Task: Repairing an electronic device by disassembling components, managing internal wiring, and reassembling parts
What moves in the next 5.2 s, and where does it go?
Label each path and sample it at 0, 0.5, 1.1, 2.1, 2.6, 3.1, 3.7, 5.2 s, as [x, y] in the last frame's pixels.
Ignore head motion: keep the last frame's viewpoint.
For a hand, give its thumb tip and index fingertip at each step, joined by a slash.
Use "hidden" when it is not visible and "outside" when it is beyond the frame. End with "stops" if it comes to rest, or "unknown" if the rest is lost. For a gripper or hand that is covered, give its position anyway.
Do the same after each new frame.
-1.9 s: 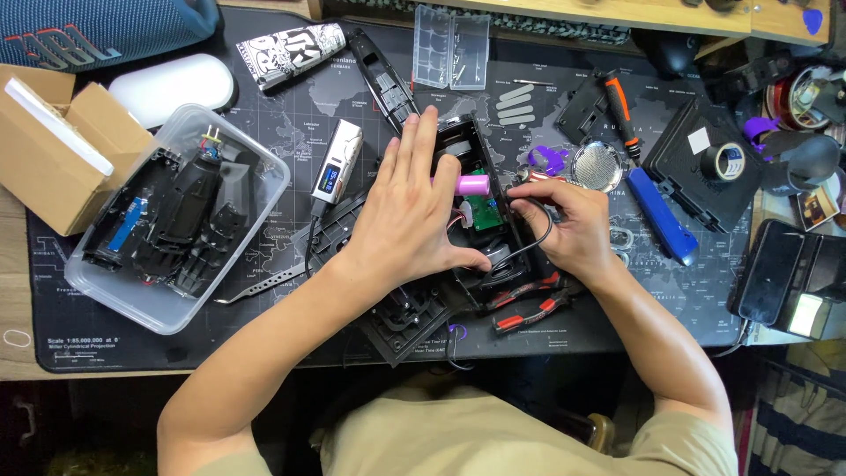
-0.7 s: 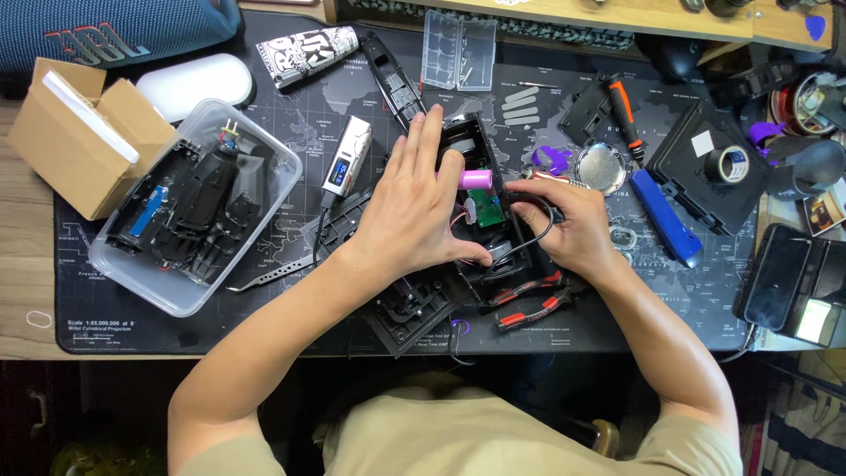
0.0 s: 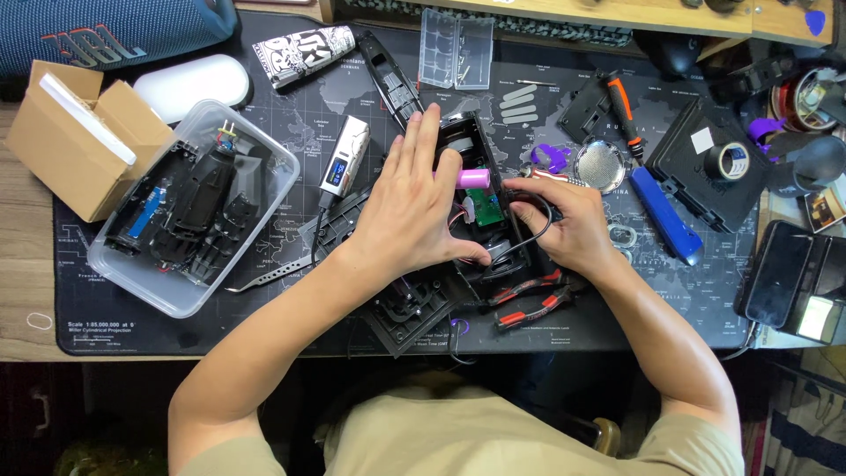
open black speaker housing: [481, 212] [482, 207] [482, 208] [484, 204] [486, 202] [488, 198] [485, 194] [507, 243]
pink cylindrical battery: [472, 178] [465, 174] [463, 164] [470, 165] [467, 167] [458, 167] [459, 171] [540, 207]
thin black cable: [547, 226] [547, 223] [544, 224] [542, 224] [538, 226] [531, 227] [526, 232] hidden
left hand: [488, 266]/[446, 176] [457, 214]/[448, 166] [463, 224]/[449, 157] [464, 221]/[462, 147] [468, 214]/[461, 149] [480, 202]/[459, 149] [489, 191]/[464, 146] [513, 217]/[533, 202]
right hand: [511, 202]/[507, 184] [527, 243]/[511, 165] [519, 243]/[512, 167] [513, 241]/[508, 169] [513, 241]/[507, 167] [518, 236]/[506, 166] [517, 237]/[503, 168] [554, 244]/[571, 181]

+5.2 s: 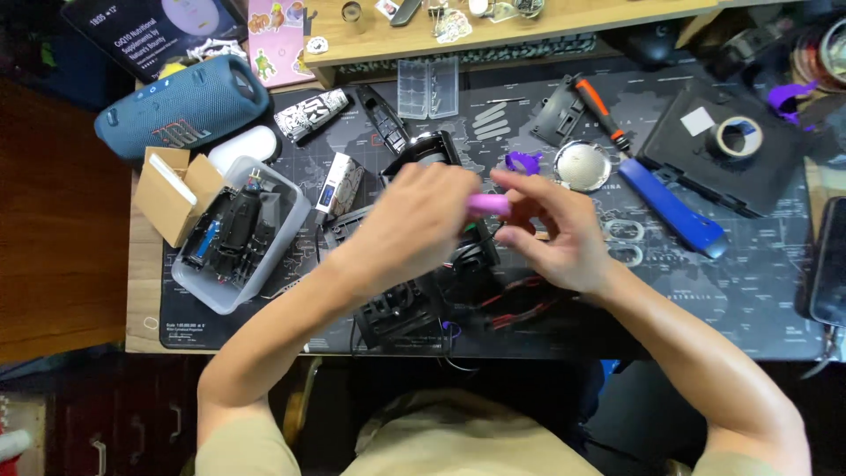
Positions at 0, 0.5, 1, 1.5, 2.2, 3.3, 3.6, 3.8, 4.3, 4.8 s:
open black speaker housing: [456, 238] [451, 220] [444, 214] [450, 211] [452, 207] stops
pink cylindrical battery: [486, 204] [612, 136] [610, 186] stops
thin black cable: hidden [496, 223] [496, 223] [505, 224] [502, 228] [483, 252] [500, 257] [510, 249] [515, 246] [507, 241]
left hand: [461, 215]/[472, 198] [444, 214]/[421, 208] [439, 227]/[433, 221] [437, 239]/[437, 217] [428, 224]/[439, 201] [436, 209]/[443, 197] [438, 210]/[441, 201] [432, 210]/[438, 201] [432, 205]/[434, 208] [435, 200]/[436, 204]
right hand: [497, 235]/[499, 175] [584, 123]/[608, 119] [589, 167]/[619, 154] [493, 231]/[477, 182] [478, 244]/[471, 182] [471, 257]/[464, 192] [479, 269]/[481, 188] [481, 270]/[481, 189] [485, 270]/[486, 192] [480, 265]/[479, 189]

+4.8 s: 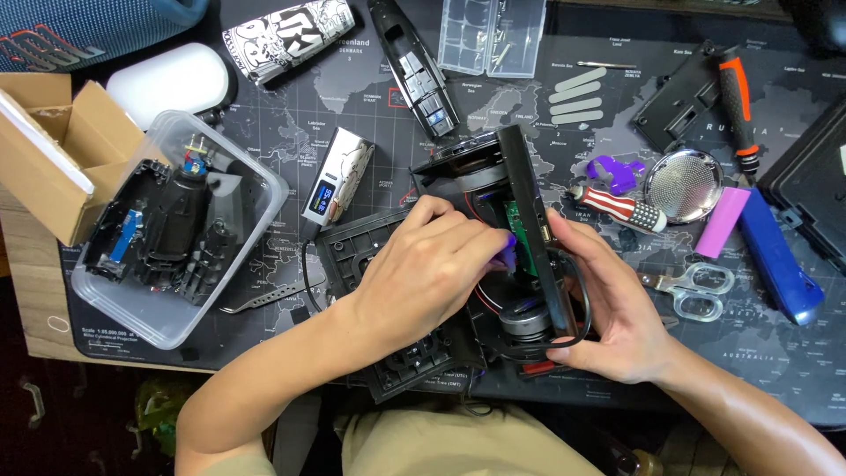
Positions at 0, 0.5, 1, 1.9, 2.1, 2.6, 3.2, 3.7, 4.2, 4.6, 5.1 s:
open black speaker housing: [518, 245] [513, 244] [510, 244] [517, 240] [513, 239] [514, 238] [514, 235] [513, 228] [515, 235] [508, 245] [510, 241]
thin black cable: [587, 311] [585, 311] [579, 312] [533, 314] [537, 315] [541, 309] [612, 282] [623, 262] [600, 261] [567, 276] [568, 273]
left hand: [497, 245]/[496, 249] [499, 261]/[501, 243] [496, 253]/[499, 249] [506, 252]/[503, 254] [502, 246]/[503, 249] [505, 236]/[509, 239] [493, 229]/[492, 253] [482, 222]/[484, 245] [501, 246]/[490, 226] [502, 255]/[497, 232] [496, 250]/[497, 232]
right hand: [553, 351]/[554, 223] [552, 345]/[553, 222] [557, 348]/[548, 219] [549, 368]/[542, 222] [552, 362]/[545, 223] [546, 350]/[545, 219] [569, 344]/[569, 207] [556, 318]/[564, 196] [546, 314]/[552, 192] [534, 338]/[543, 204] [544, 317]/[554, 203]

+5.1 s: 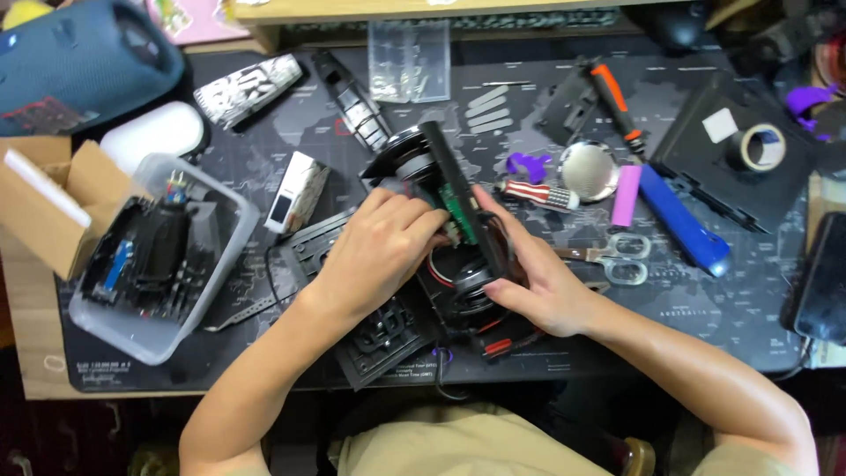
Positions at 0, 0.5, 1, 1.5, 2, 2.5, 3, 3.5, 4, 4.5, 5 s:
left hand: [443, 235]/[440, 219] [442, 216]/[430, 227] [444, 205]/[431, 225] [452, 200]/[439, 223] [450, 208]/[439, 228] [432, 199]/[442, 216] [432, 220]/[446, 223] [444, 215]/[443, 227] [454, 214]/[447, 229] [450, 203]/[445, 224] [455, 204]/[445, 222]
right hand: [488, 284]/[482, 188] [489, 287]/[480, 199] [491, 290]/[487, 194] [498, 288]/[491, 187] [499, 288]/[494, 185] [498, 286]/[492, 186] [495, 286]/[485, 186] [498, 285]/[485, 184] stops

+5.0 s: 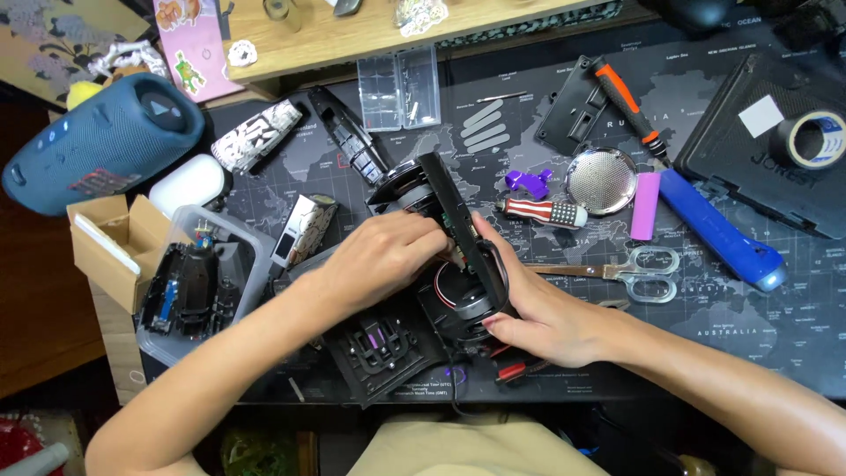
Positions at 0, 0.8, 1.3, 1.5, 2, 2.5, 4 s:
open black speaker housing: [451, 249] [454, 247] [451, 256] [451, 263] [446, 282] [434, 288] [439, 274]
thin black cable: [505, 278] [508, 276] [506, 275] [505, 282] [478, 302] [455, 317] [494, 294]
left hand: [440, 237]/[435, 254] [449, 233]/[430, 250] [435, 245]/[429, 257] [437, 248]/[435, 260] [395, 273]/[366, 247] [432, 370]/[401, 209] [436, 292]/[400, 212]
right hand: [495, 321]/[477, 210] [493, 319]/[475, 208] [490, 322]/[469, 218] [490, 330]/[470, 225] [475, 343]/[477, 238] [489, 313]/[476, 271] [472, 280]/[454, 206]

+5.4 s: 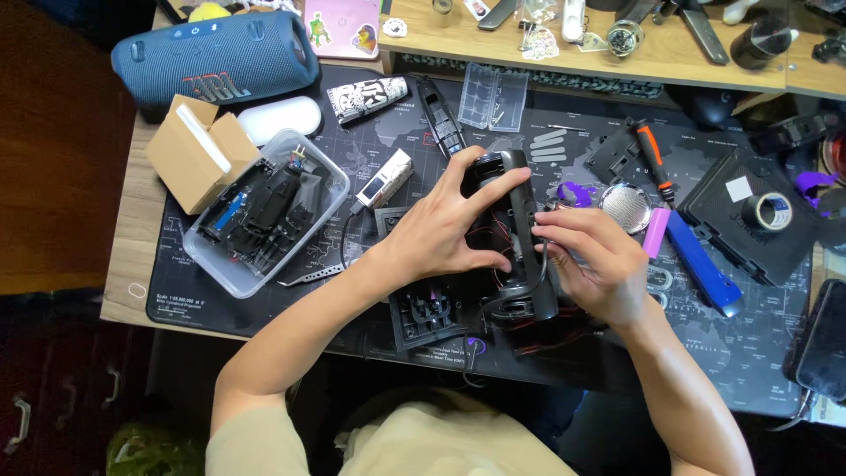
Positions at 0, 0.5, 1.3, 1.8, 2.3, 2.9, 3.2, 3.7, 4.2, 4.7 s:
thin black cable: [543, 274] [547, 271] [547, 272] [544, 273] [542, 272] [542, 278] [533, 280] [567, 278] stops
left hand: [511, 274]/[523, 169] [494, 264]/[522, 169] [491, 255]/[522, 171] [493, 255]/[525, 169] [497, 263]/[526, 172] [503, 314]/[527, 176] stops
right hand: [539, 238]/[536, 231] [537, 238]/[535, 232] [541, 232]/[535, 233] [542, 236]/[535, 234] [542, 238]/[534, 236] [540, 242]/[531, 242] [535, 245]/[527, 240] [564, 230]/[553, 232] [553, 232]/[553, 235] [554, 236]/[552, 239]

